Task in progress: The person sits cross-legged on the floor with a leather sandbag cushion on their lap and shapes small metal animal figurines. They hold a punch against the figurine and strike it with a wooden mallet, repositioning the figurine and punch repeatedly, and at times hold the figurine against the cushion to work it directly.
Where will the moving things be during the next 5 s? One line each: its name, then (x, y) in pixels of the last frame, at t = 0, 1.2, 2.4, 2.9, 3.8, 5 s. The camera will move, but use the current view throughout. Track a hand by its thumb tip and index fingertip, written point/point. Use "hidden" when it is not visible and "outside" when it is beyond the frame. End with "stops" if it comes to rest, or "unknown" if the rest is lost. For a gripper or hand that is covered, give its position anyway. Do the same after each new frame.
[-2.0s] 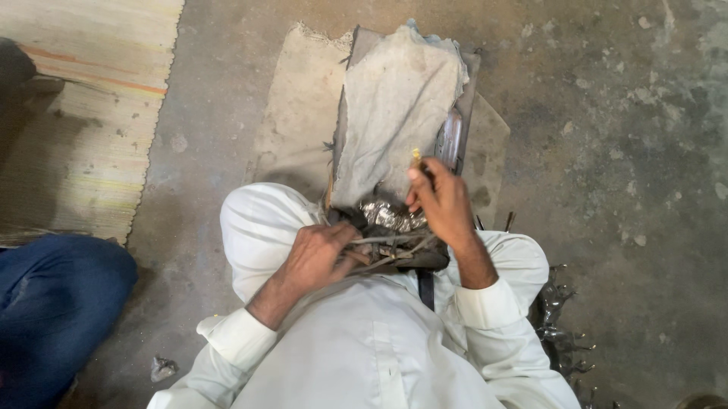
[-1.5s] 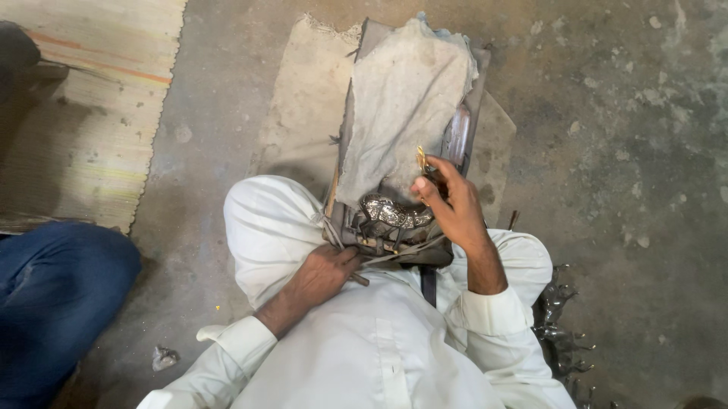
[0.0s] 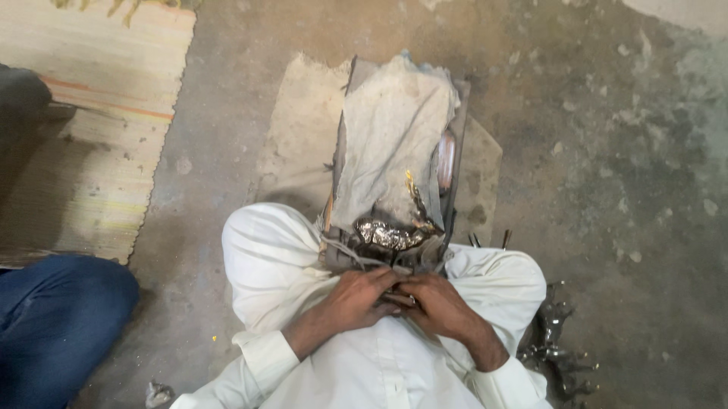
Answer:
grey cord loop: (366, 262) (358, 271) (360, 277) (352, 241) (361, 257) (364, 255)
left hand: (394, 310)/(399, 280) (402, 317)/(412, 314) (308, 287)/(304, 268) (302, 209)/(313, 197) (325, 212)/(324, 203) (379, 173)/(385, 165)
right hand: (403, 314)/(396, 300) (412, 211)/(419, 202) (414, 286)/(417, 266) (402, 269)/(415, 255) (392, 278)/(406, 258) (393, 275)/(409, 258)

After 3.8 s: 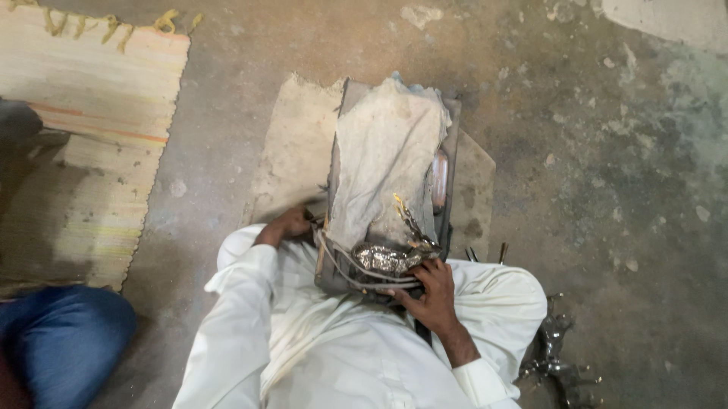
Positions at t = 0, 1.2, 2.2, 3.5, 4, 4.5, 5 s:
dark wooden stick mallet: (423, 331) (423, 331) (423, 331) (495, 229) (449, 176) (473, 182) (476, 171)
small metal punch: hidden hidden hidden (376, 201) (381, 214) (374, 217) (375, 216)
grey cord loop: (358, 273) (361, 272) (367, 271) (392, 276) stops
left hand: (321, 228)/(320, 219) (374, 187)/(380, 179) (344, 188)/(342, 177) (381, 230)/(383, 210) (386, 233)/(376, 217) (383, 232)/(368, 225) (382, 231)/(369, 220)
right hand: (390, 293)/(404, 273) (392, 290)/(407, 272) (403, 287)/(412, 271) (484, 248)/(478, 238) (449, 210)/(460, 189) (469, 195)/(452, 158) (473, 188)/(462, 163)

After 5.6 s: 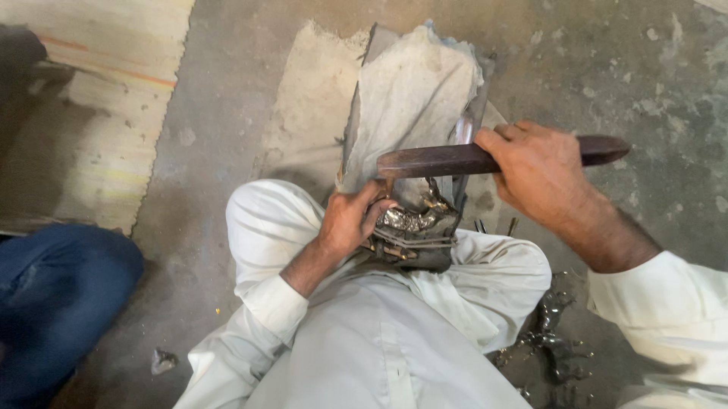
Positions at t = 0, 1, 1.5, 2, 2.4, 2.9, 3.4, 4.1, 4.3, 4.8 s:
dark wooden stick mallet: (500, 157) (479, 158) (480, 126) (488, 101) (490, 123) (489, 122) (479, 110) (476, 126) (477, 124) (473, 132)
small metal punch: (387, 187) (391, 167) (392, 167) (393, 167) (392, 166) (391, 166) (394, 162) (393, 162) (388, 163) (384, 161)
left hand: (393, 203)/(384, 189) (393, 195)/(386, 171) (395, 193)/(386, 171) (396, 191)/(389, 171) (395, 192)/(393, 170) (394, 191)/(390, 171) (394, 190)/(393, 171) (392, 190)/(392, 172) stops
right hand: (496, 168)/(491, 144) (478, 183)/(485, 163) (489, 150)/(482, 122) (487, 139)/(495, 114) (486, 143)/(487, 120) (484, 143)/(489, 120) (477, 145)/(477, 120) (475, 141)/(474, 121) (479, 144)/(473, 124) (467, 145)/(459, 122)

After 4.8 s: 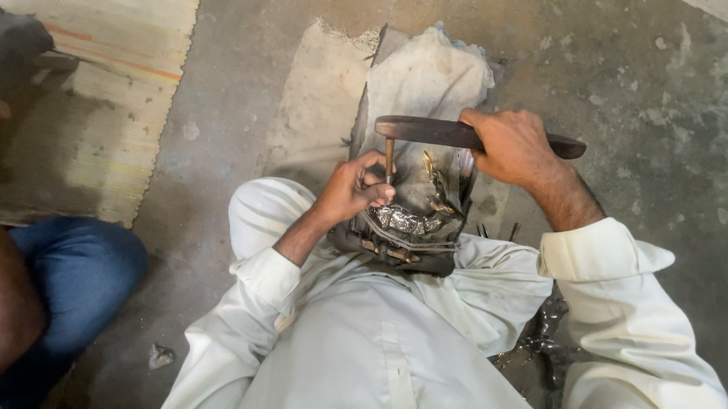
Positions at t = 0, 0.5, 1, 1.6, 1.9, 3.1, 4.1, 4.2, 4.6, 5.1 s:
dark wooden stick mallet: (480, 136) (479, 131) (480, 136) (475, 99) (473, 111) (492, 140) (483, 153) (483, 166) (499, 199) (509, 198)
small metal punch: (389, 162) (388, 162) (387, 167) (387, 170) (387, 171) (390, 173) (382, 160) (399, 172) (411, 189) (412, 190)
left hand: (392, 188)/(391, 172) (390, 190)/(391, 172) (388, 191)/(389, 175) (387, 193)/(390, 176) (384, 193)/(392, 176) (385, 192)/(395, 179) (386, 190)/(391, 166) (396, 197)/(405, 175) (402, 206)/(412, 189) (389, 196)/(408, 191)
right hand: (472, 149)/(466, 126) (470, 139)/(467, 121) (470, 143)/(469, 121) (472, 136)/(476, 111) (473, 140)/(476, 119) (481, 147)/(480, 122) (472, 182)/(487, 168) (470, 195)/(477, 177) (488, 208)/(499, 189) (509, 206)/(511, 181)

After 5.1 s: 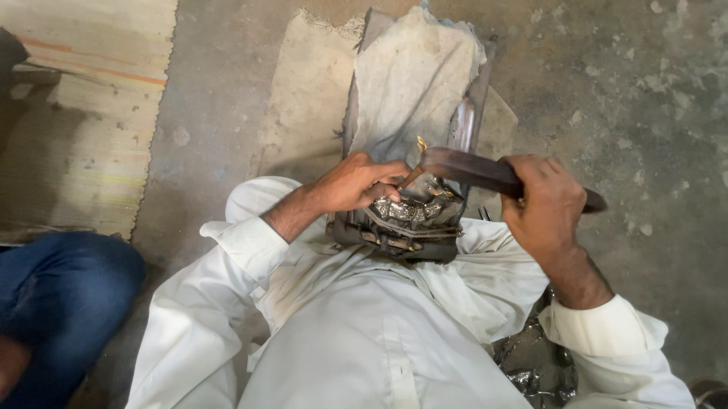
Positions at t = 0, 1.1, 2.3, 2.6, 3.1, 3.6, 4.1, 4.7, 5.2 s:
dark wooden stick mallet: (508, 178) (524, 169) (516, 187) (514, 192) (520, 198) (495, 186) (464, 157) (492, 135) (459, 139)
small metal punch: (409, 178) (408, 177) (417, 186) (417, 187) (415, 186) (352, 174) (345, 183) (338, 194) (337, 190)
left hand: (387, 186)/(406, 180) (390, 191)/(407, 179) (395, 194)/(414, 184) (391, 194)/(414, 185) (384, 193)/(412, 183) (375, 185)/(364, 174) (379, 195)/(370, 194) (384, 191)/(371, 187) (382, 191)/(370, 182)
right hand: (509, 186)/(509, 161) (515, 184)/(518, 163) (511, 198)/(516, 174) (508, 195)/(521, 179) (517, 206)/(519, 183) (489, 206)/(500, 188) (453, 166)/(438, 141) (463, 149)/(445, 135) (460, 152)/(443, 128)

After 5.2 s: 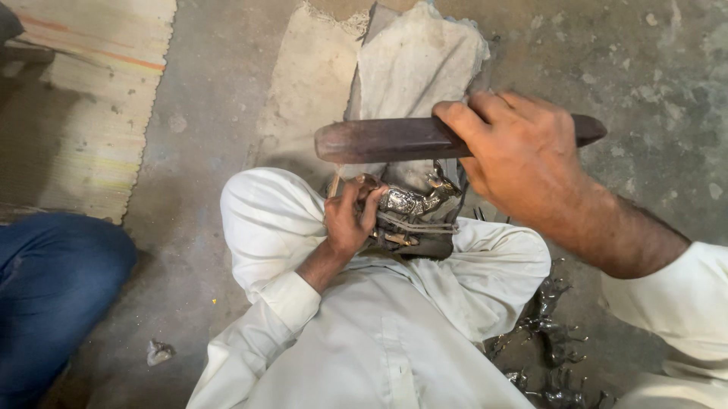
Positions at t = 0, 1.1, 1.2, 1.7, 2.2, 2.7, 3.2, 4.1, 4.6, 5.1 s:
engraved metal deer figurine: (405, 201) (405, 201) (393, 201) (395, 217) (391, 219) (393, 213) (393, 216) (392, 219) (427, 207) (402, 203)
dark wooden stick mallet: (461, 136) (427, 283) stops
small metal punch: (334, 185) (367, 132) (366, 129) (368, 133) (343, 146) hidden hidden (275, 111) hidden hidden
grey cord loop: (404, 226) (404, 226) (404, 226) (404, 226) (404, 226) (378, 229) (374, 232) (333, 180) (374, 226) (407, 242)
left hand: (379, 188)/(368, 178) (385, 158)/(361, 121) (382, 154)/(361, 122) (377, 159)/(358, 136) (366, 164)/(350, 137) (351, 223)/(356, 202) (333, 190)/(340, 188) (302, 105)/(292, 104) (313, 187)/(320, 174) (385, 227)/(385, 220)
right hand: (460, 150)/(445, 125) (425, 197)/(442, 168) (401, 190)/(418, 167) (412, 203)/(425, 192) (413, 219)/(421, 212) (415, 208)/(427, 202) (415, 212)/(424, 206) (417, 221)/(427, 215) (469, 223)/(478, 214) (423, 210)/(433, 199)

